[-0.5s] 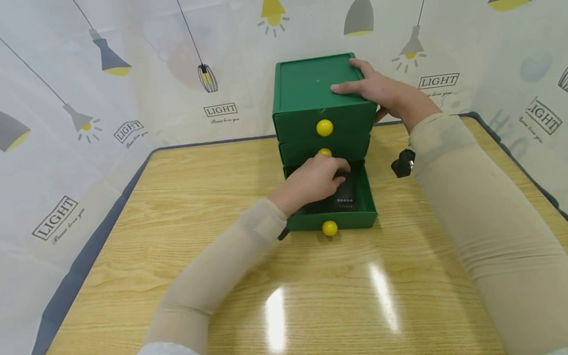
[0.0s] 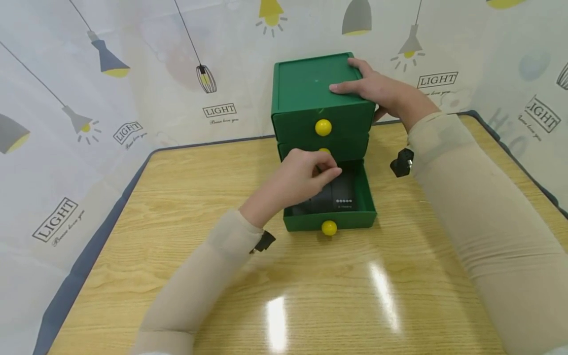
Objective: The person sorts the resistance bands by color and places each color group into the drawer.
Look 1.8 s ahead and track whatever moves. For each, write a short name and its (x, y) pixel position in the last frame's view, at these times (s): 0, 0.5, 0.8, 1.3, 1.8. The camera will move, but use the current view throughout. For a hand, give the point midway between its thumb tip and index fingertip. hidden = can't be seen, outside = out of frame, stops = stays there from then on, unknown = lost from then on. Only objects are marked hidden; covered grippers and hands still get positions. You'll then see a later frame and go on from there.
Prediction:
green drawer with yellow knob: (329, 203) (329, 202) (328, 199) (327, 186) (325, 172)
left hand: (337, 176) (332, 231) (332, 224) (329, 201) (324, 176)

